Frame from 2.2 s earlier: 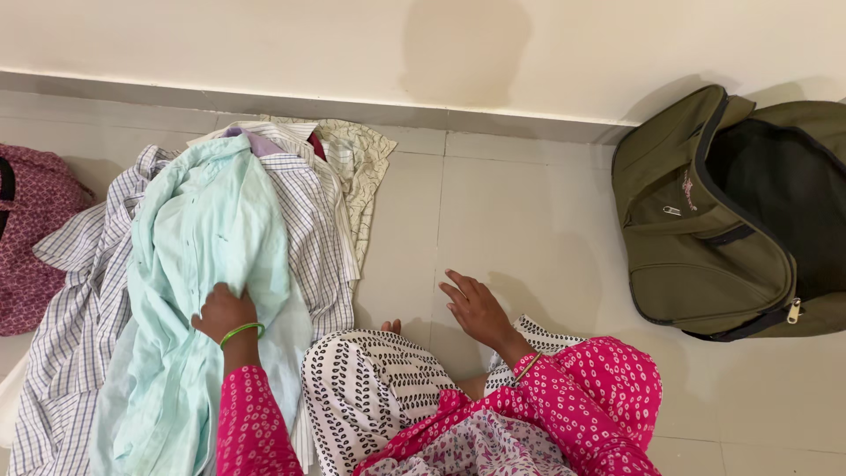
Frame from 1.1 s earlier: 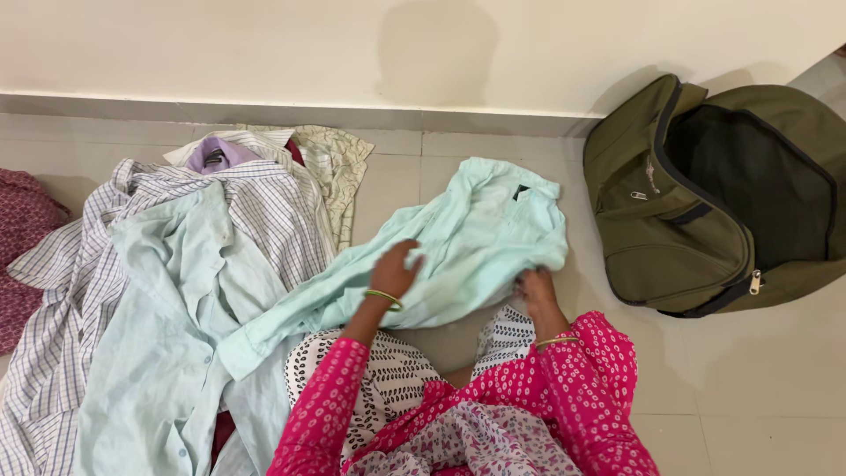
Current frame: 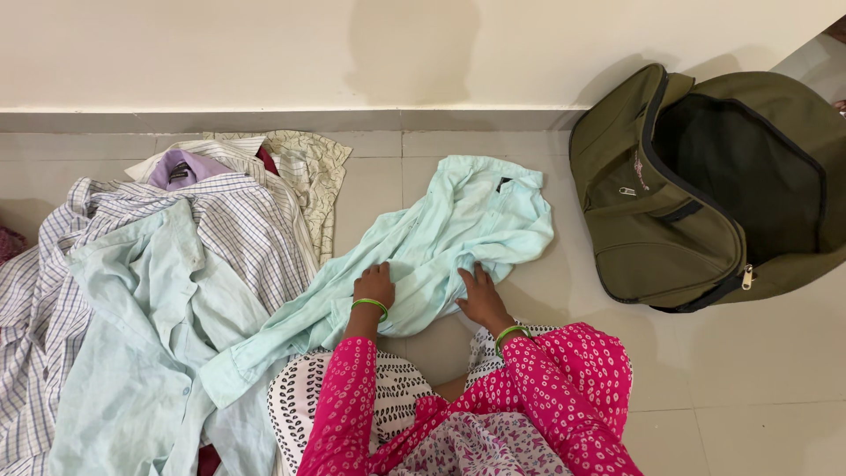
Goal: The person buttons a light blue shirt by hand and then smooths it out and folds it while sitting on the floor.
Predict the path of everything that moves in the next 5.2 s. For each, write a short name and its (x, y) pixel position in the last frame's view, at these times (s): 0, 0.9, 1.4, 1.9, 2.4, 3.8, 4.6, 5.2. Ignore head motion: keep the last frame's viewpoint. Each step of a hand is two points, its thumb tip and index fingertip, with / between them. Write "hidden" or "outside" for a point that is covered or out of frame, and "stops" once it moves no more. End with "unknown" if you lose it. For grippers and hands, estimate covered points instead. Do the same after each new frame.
light blue shirt with dark buttons: (443, 247) (448, 225) (444, 225) (460, 222) (460, 223) (455, 236) (457, 240) (458, 244)
left hand: (393, 285)/(385, 265) (399, 271)/(390, 262) (406, 289)/(385, 252) (410, 270)/(382, 251) (397, 285)/(378, 255) (389, 289)/(365, 250) (435, 309)/(419, 297) (422, 301)/(420, 294)
right hand: (456, 301)/(460, 267) (497, 250)/(491, 225) (475, 269)/(471, 235) (550, 251)/(564, 229) (488, 286)/(485, 271) (542, 272)/(548, 266) (450, 320)/(469, 326) (460, 301)/(461, 297)

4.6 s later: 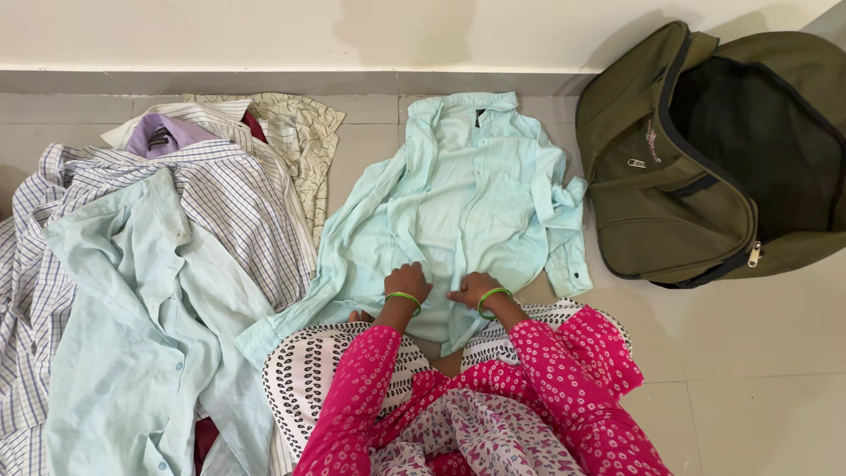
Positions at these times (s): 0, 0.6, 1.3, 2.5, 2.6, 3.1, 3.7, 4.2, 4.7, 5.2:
left hand: (433, 286)/(416, 273) (419, 278)/(417, 270) (429, 324)/(427, 317) (436, 316)/(431, 312) (421, 291)/(421, 290) (422, 285)/(421, 281) (447, 288)/(444, 282) (444, 274)/(438, 273) (441, 264)/(438, 261) (442, 264)/(442, 262)
right hand: (448, 297)/(468, 302) (458, 278)/(460, 274) (460, 305)/(461, 291) (462, 310)/(472, 309) (467, 288)/(477, 294) (443, 297)/(441, 287) (457, 287)/(457, 281) (456, 275)/(461, 265) (458, 264)/(466, 255) (450, 268)/(457, 258)

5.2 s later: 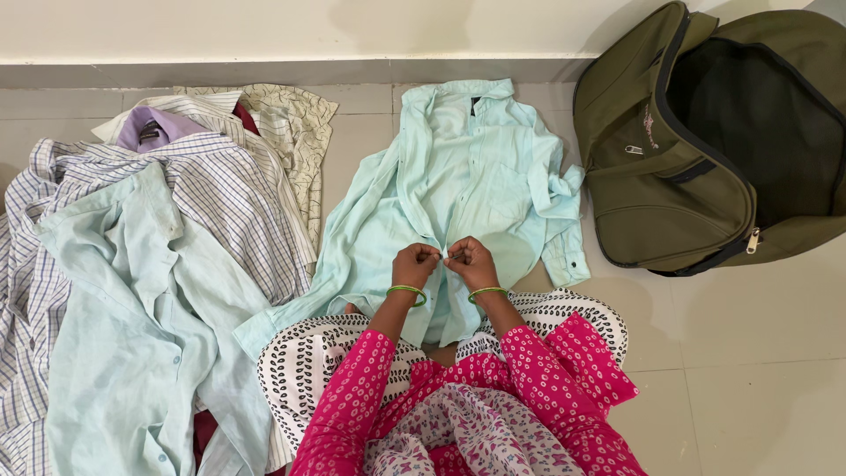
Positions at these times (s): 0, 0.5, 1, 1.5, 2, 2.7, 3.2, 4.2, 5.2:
light blue shirt with dark buttons: (449, 204) (450, 203) (450, 203) (449, 203) (449, 202) (447, 206) (433, 211) stops
left hand: (437, 257)/(436, 255) (438, 256)/(434, 254) (439, 257)/(437, 256) (437, 254)/(434, 257) (435, 254)/(421, 246) (397, 237)/(385, 211) (377, 275)/(346, 231) (404, 246)/(404, 237) (420, 245)/(415, 245)
right hand: (445, 261)/(451, 251) (444, 263)/(451, 246) (446, 260)/(450, 249) (441, 263)/(447, 251) (444, 256)/(451, 250) (503, 246)/(526, 226) (494, 263)/(504, 209) (439, 258)/(426, 245) (431, 255)/(441, 251)

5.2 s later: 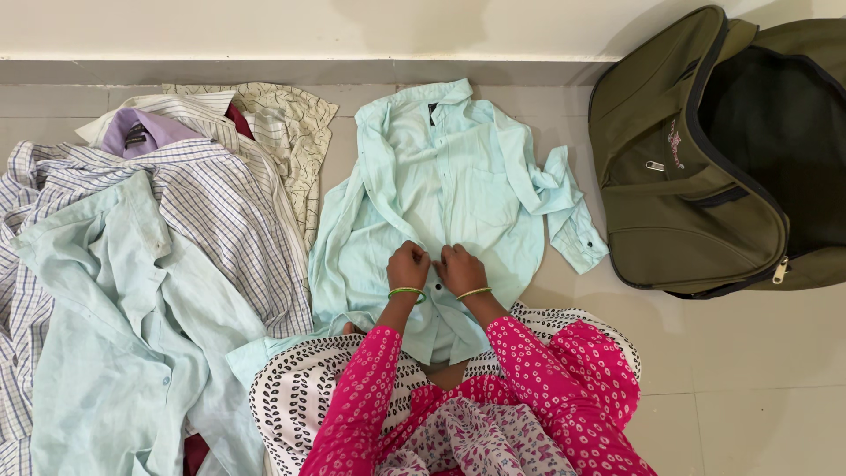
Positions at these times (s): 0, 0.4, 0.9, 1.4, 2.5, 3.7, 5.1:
left hand: (426, 254)/(420, 254) (421, 257)/(416, 257) (429, 249)/(426, 244) (439, 246)/(437, 242) (441, 244)/(440, 241) (438, 243)/(430, 238) (403, 289)/(394, 261)
right hand: (437, 264)/(447, 261) (451, 258)/(453, 253) (452, 251)/(461, 243) (448, 252)/(456, 237) (449, 249)/(456, 241) (449, 243)/(458, 232) (458, 283)/(458, 254)

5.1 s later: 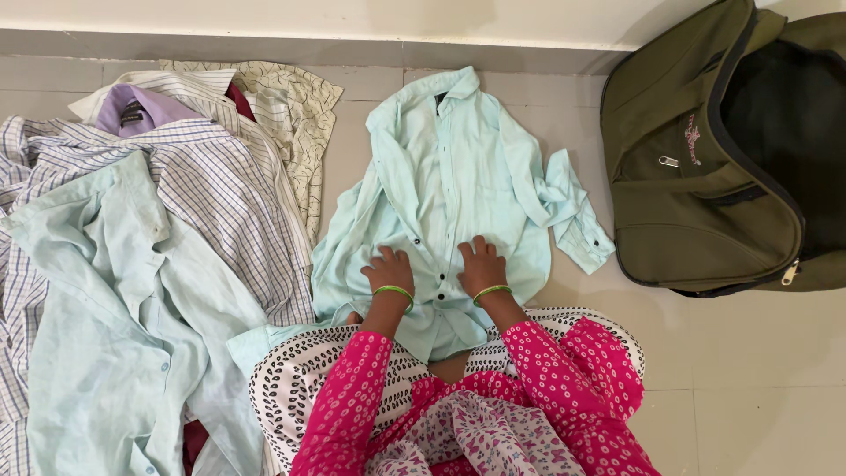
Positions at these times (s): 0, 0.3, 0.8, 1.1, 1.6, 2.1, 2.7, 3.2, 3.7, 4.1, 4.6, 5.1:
left hand: (405, 281)/(395, 252) (417, 252)/(415, 238) (418, 248)/(414, 245) (418, 243)/(417, 239) (431, 241)/(430, 237) (435, 238)/(435, 235) (437, 240)/(434, 235) (445, 238)/(436, 236) (434, 237)/(431, 235) stops
right hand: (461, 276)/(461, 247) (450, 261)/(441, 238) (448, 245)/(453, 243) (458, 244)/(460, 238) (446, 248)/(454, 232) (445, 249)/(452, 229) (447, 245)/(450, 232) (448, 241)/(453, 236) (445, 244)/(452, 236) (444, 244)/(453, 235) (446, 244)/(452, 240) (445, 247)/(447, 244)

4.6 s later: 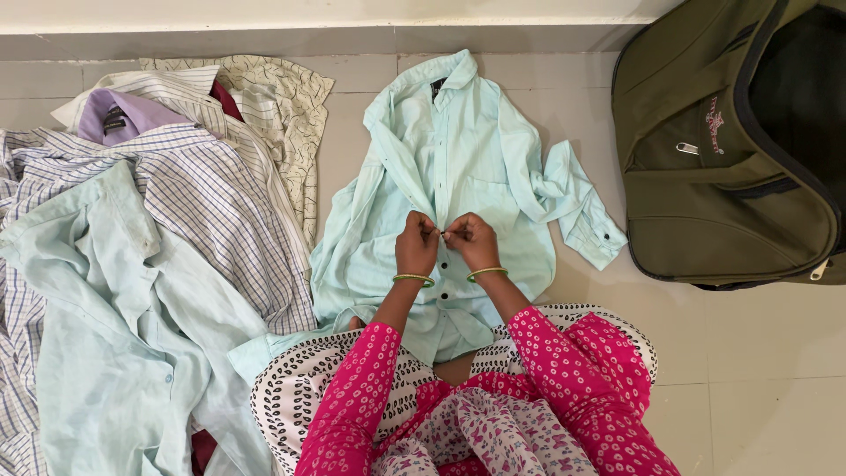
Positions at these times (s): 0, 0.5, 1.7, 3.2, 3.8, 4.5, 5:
light blue shirt with dark buttons: (442, 206) (442, 206) (441, 206) (441, 213) (439, 232) stops
left hand: (436, 231)/(427, 225) (436, 233)/(424, 223) (434, 234)/(425, 224) (394, 246)/(362, 210) (378, 222)/(366, 213) (412, 229)/(410, 208) (510, 412)/(530, 404)
right hand: (446, 234)/(452, 229) (445, 237)/(447, 234) (443, 240)/(445, 235) (483, 241)/(508, 197) (485, 239)/(488, 211) (461, 258)/(446, 253) (448, 259)/(439, 255)

